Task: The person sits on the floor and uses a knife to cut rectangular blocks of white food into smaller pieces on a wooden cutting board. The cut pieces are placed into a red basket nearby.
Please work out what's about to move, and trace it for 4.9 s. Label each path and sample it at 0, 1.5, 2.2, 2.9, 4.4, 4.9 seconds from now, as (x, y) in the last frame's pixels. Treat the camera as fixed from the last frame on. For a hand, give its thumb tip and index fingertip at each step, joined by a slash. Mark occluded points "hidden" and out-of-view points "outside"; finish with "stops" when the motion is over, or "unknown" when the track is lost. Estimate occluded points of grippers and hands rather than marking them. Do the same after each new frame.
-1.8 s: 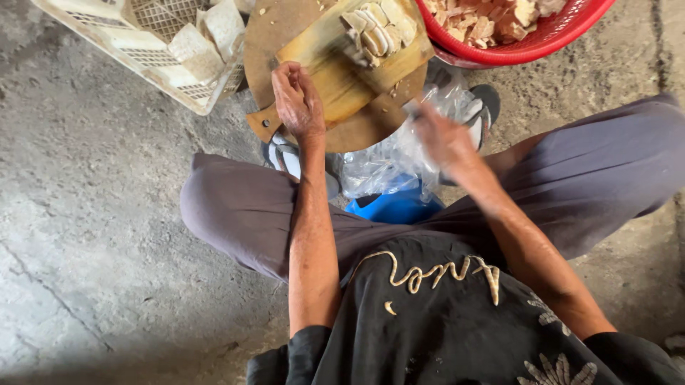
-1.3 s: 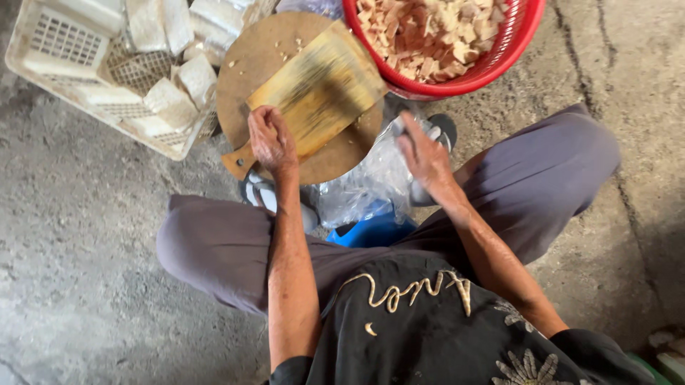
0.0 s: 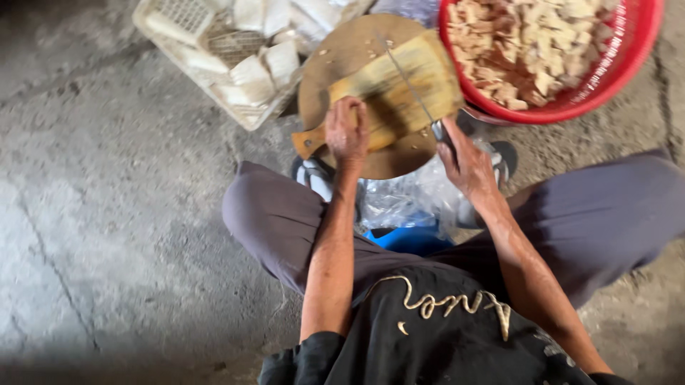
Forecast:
kitchen knife with black handle: (415, 94) (412, 92) (405, 100) (397, 105) (454, 116) (473, 118)
white rectangular food block: (249, 11) (269, 49) (365, 71) (371, 71) (399, 89) (402, 90)
left hand: (361, 104)/(357, 103) (251, 53)/(251, 38) (377, 107)/(370, 86) (362, 96)/(356, 67) (387, 111)/(402, 65) (398, 114)/(398, 66)
right hand: (442, 147)/(451, 117) (438, 139)/(440, 119) (432, 146)/(436, 122) (423, 150)/(426, 121) (476, 166)/(480, 147) (483, 165)/(489, 143)

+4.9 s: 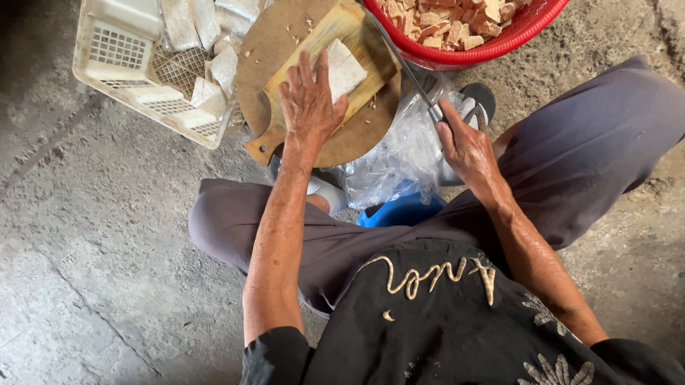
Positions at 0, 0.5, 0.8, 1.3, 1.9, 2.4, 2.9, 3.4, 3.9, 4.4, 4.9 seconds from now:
kitchen knife with black handle: (413, 79) (383, 92) (367, 79) (377, 85) (377, 84) (354, 69) (377, 87) (368, 85) (361, 84) (404, 46) (353, 88)
white rectangular food block: (337, 72) (332, 65) (332, 69) (331, 65) (328, 64) (324, 73) (325, 72) (323, 71) stops
left hand: (341, 97)/(321, 49) (339, 89)/(322, 43) (337, 88)/(324, 46) (335, 86)/(323, 46) (336, 85)/(320, 46) (336, 87)/(321, 51) (337, 87)/(319, 53) (337, 87)/(317, 50) (330, 84)/(317, 54) (337, 89)/(315, 51) (322, 93)/(310, 63)
right hand: (438, 126)/(439, 101) (417, 140)/(419, 109) (403, 123)/(404, 92) (418, 133)/(418, 102) (412, 129)/(412, 98) (393, 118)/(391, 87) (417, 135)/(418, 104) (404, 127)/(403, 96) (399, 128)/(397, 99) (426, 97)/(428, 66) (395, 132)/(393, 101)

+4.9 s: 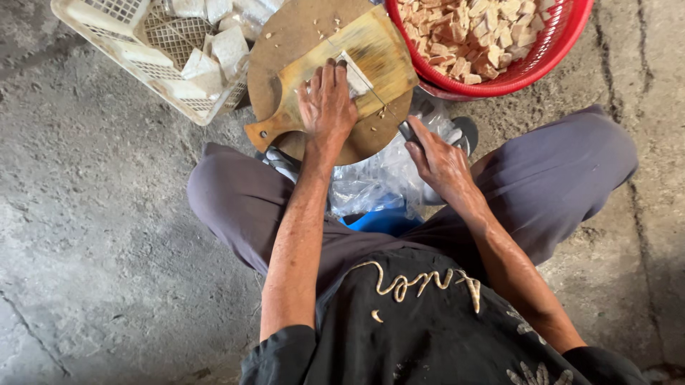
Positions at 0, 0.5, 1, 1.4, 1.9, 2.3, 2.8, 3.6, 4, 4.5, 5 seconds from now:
kitchen knife with black handle: (379, 98) (369, 84) (383, 96) (360, 75) (380, 94) (362, 77) (383, 107) (390, 96) (368, 89) (389, 106) (368, 90)
right hand: (410, 147)/(414, 117) (402, 129)/(403, 100) (419, 142)/(421, 113) (396, 123)/(395, 94) (416, 139)/(417, 110) (395, 124)/(395, 95) (421, 150)/(421, 122) (424, 142)/(426, 116) (408, 137)/(407, 109) (431, 151)/(430, 124) (405, 135)/(405, 108)

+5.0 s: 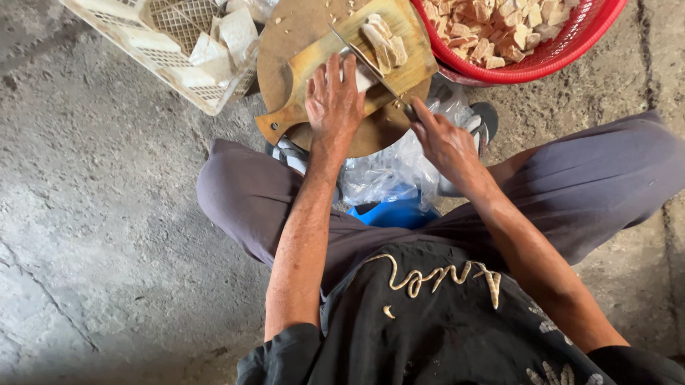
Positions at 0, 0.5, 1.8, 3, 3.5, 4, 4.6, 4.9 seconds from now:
kitchen knife with black handle: (381, 79) (399, 102) (444, 63) (401, 85) (370, 80) (393, 106) (403, 90) (388, 100)
right hand: (418, 128)/(420, 100) (437, 150)/(437, 122) (468, 112)/(467, 93) (431, 140)/(435, 112) (406, 127)/(407, 96) (431, 152)/(432, 123) (435, 141)/(436, 114) (425, 146)/(425, 117)

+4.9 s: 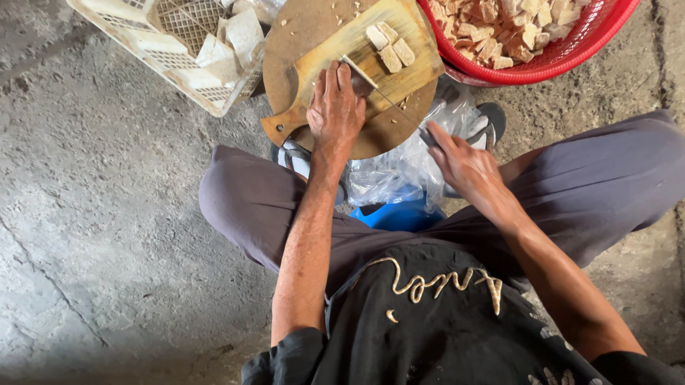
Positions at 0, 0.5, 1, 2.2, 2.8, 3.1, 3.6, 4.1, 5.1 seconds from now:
kitchen knife with black handle: (393, 104) (406, 98) (376, 86) (456, 62) (394, 105) (396, 109) (401, 111) (378, 86) (401, 105)
right hand: (430, 150)/(431, 121) (440, 146)/(441, 118) (413, 132)/(414, 103) (472, 111)/(480, 87) (429, 151)/(433, 121) (432, 157)/(435, 126) (439, 160)/(442, 131) (415, 134)/(414, 106) (437, 149)/(438, 122)

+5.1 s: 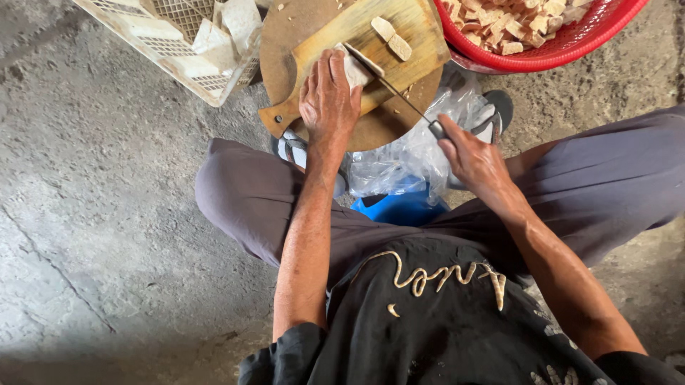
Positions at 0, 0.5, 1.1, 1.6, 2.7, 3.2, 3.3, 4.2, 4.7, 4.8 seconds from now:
kitchen knife with black handle: (400, 95) (373, 83) (396, 105) (398, 98) (412, 91) (382, 96) (366, 80) (363, 75) (392, 108) (381, 99)
right hand: (437, 141)/(438, 113) (414, 129)/(414, 100) (438, 149)/(437, 120) (434, 139)/(434, 110) (444, 132)/(451, 99) (419, 144)/(419, 112) (407, 130)/(407, 98) (405, 128)/(405, 96) (430, 155)/(430, 125) (421, 147)/(421, 116)

